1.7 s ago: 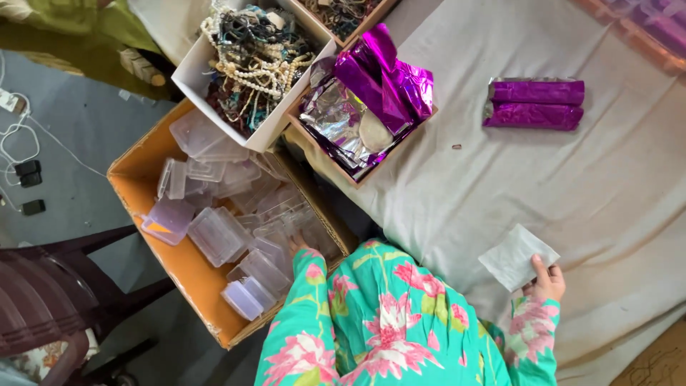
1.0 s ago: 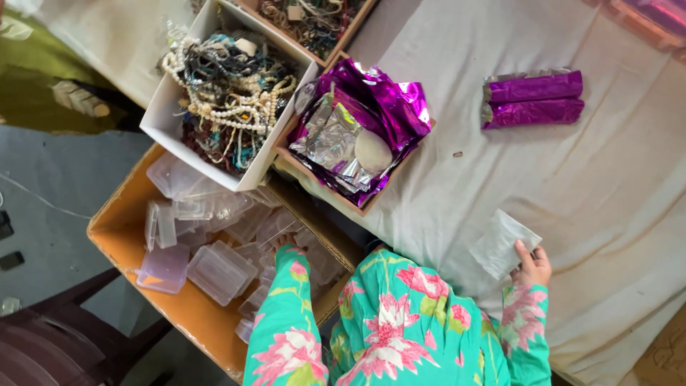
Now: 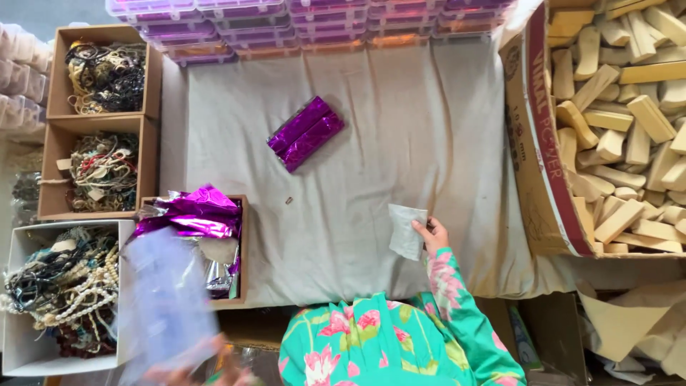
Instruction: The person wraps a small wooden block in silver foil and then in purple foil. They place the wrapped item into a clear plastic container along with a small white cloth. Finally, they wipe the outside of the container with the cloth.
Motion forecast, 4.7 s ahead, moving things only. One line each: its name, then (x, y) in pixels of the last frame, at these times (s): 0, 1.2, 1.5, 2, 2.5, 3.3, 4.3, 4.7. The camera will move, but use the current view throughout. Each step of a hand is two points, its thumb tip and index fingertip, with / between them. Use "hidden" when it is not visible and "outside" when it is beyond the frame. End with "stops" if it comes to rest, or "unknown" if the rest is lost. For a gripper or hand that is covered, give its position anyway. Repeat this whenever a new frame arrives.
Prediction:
small white cloth: (406, 232) (424, 216) (426, 183) (365, 181) (364, 176) (352, 186) (352, 177) (371, 173)
right hand: (414, 224)/(415, 220) (436, 207)/(438, 203) (434, 181)/(440, 177) (366, 188)/(361, 180) (358, 186)/(358, 173) (358, 204)/(351, 202) (344, 203)/(345, 201) (358, 196)/(355, 189)

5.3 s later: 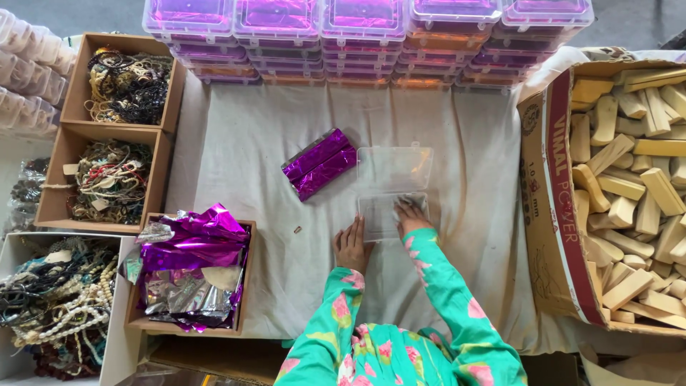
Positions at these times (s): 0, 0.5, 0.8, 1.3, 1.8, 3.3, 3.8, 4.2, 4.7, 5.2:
small white cloth: (407, 206) (379, 218) (390, 213) (407, 208) (398, 224) (378, 210) (376, 210) (389, 212) (401, 225) (371, 229)
right hand: (395, 223)/(393, 203) (377, 232)/(375, 230) (391, 224)/(389, 207) (394, 226)/(396, 205) (395, 227)/(397, 228) (372, 225)/(373, 209) (370, 232)/(366, 222) (389, 226)/(381, 204) (398, 231)/(410, 218) (370, 228)/(376, 227)

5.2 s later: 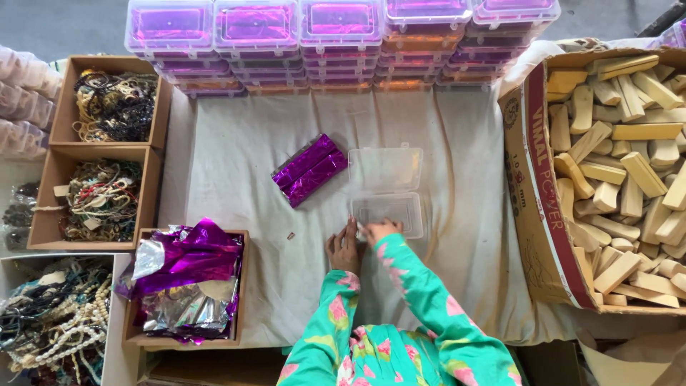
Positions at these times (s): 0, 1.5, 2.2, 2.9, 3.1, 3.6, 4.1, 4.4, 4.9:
small white cloth: (363, 231) (363, 219) (401, 210) (366, 232) (362, 226) (386, 207) (395, 207) (401, 208) (364, 223)
right hand: (362, 230)/(369, 229) (368, 238)/(361, 235) (393, 224)/(398, 202) (367, 235)/(372, 231) (367, 227)/(367, 219) (377, 223)/(376, 212) (388, 224)/(387, 208) (394, 223)/(399, 210) (360, 241)/(362, 236)

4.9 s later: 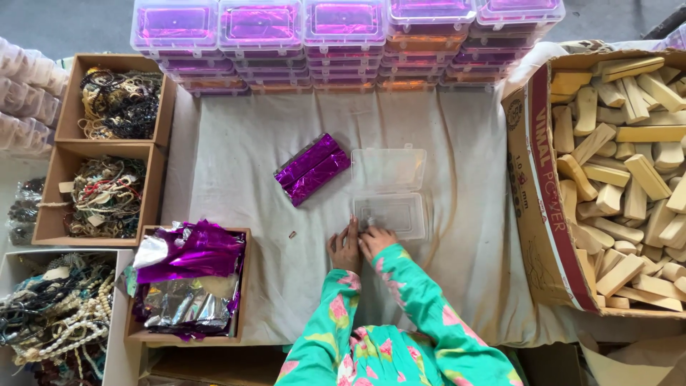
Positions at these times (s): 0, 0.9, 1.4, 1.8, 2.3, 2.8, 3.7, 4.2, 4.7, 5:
small white cloth: (367, 223) (361, 207) (396, 209) (365, 231) (366, 215) (390, 207) (460, 248) (475, 242) stops
purple foil-wrapped block: (318, 178) (318, 178) (318, 178) (318, 178) (318, 178) (318, 178) (318, 178) (328, 167) (332, 170) (347, 199)
left hand: (361, 241)/(353, 219) (359, 245)/(350, 222) (362, 245)/(351, 220) (363, 245)/(352, 221) (364, 244)/(353, 220) (364, 242)/(353, 218) (333, 187)/(327, 172) (329, 181)/(327, 172) (327, 180)/(324, 169) (343, 219)/(328, 202)
right hand: (362, 241)/(364, 236) (358, 222)/(354, 211) (390, 215)/(390, 209) (370, 225)/(368, 221) (372, 218)/(366, 213) (386, 216)/(387, 200) (458, 250)/(458, 239) (412, 247)/(415, 226) (396, 239)/(393, 234) (395, 239)/(392, 232)

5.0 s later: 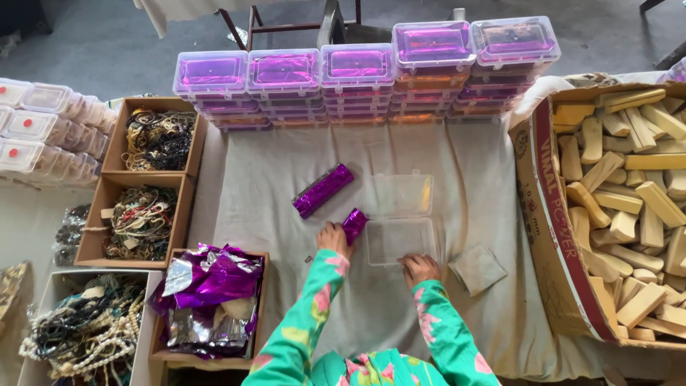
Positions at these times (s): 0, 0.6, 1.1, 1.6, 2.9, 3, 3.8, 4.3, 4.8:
purple foil-wrapped block: (352, 226) (381, 273) (391, 277) (397, 278) (403, 251) (403, 252) (393, 250) stops
left hand: (351, 246)/(337, 230) (377, 274)/(369, 255) (387, 286)/(380, 259) (383, 272)/(382, 256) (396, 269)/(393, 240) (394, 268)/(393, 242) (385, 263)/(382, 240) (382, 247)/(383, 241) (383, 248)/(384, 241)
right hand: (402, 266)/(399, 258) (392, 262)/(387, 252) (401, 265)/(395, 267) (411, 266)/(412, 265) (404, 246)/(406, 242) (406, 245)/(407, 239) (413, 252)/(410, 238) (415, 243)/(406, 234) (419, 241)/(410, 228)

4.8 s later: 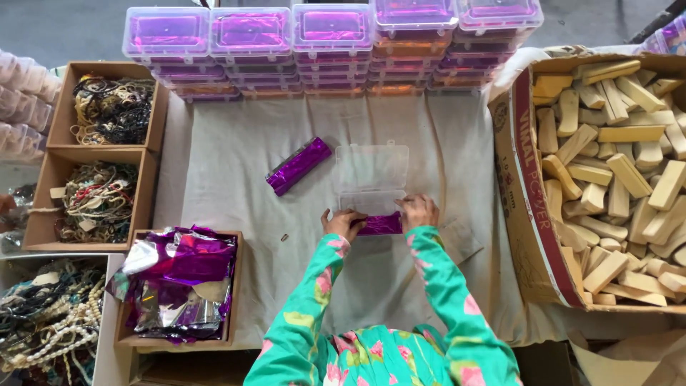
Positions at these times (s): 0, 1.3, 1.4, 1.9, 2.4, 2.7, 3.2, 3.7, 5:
purple foil-wrapped block: (298, 165) (298, 165) (298, 165) (298, 165) (304, 159) (309, 164) (324, 203) (365, 227) (373, 203)
left hand: (365, 223)/(366, 216) (340, 215)/(335, 204) (342, 213)/(339, 206) (344, 219)/(336, 217) (309, 173)/(298, 156) (311, 185)/(297, 167) (329, 204)/(316, 194) (365, 235)/(359, 215) (354, 198)/(351, 194)
right hand: (401, 216)/(392, 203) (382, 239)/(377, 214) (382, 240)/(378, 214) (383, 238)/(379, 215) (384, 240)/(380, 216) (384, 239)/(379, 214) (375, 221)/(380, 208) (379, 220)/(367, 221) (389, 197)/(391, 195)

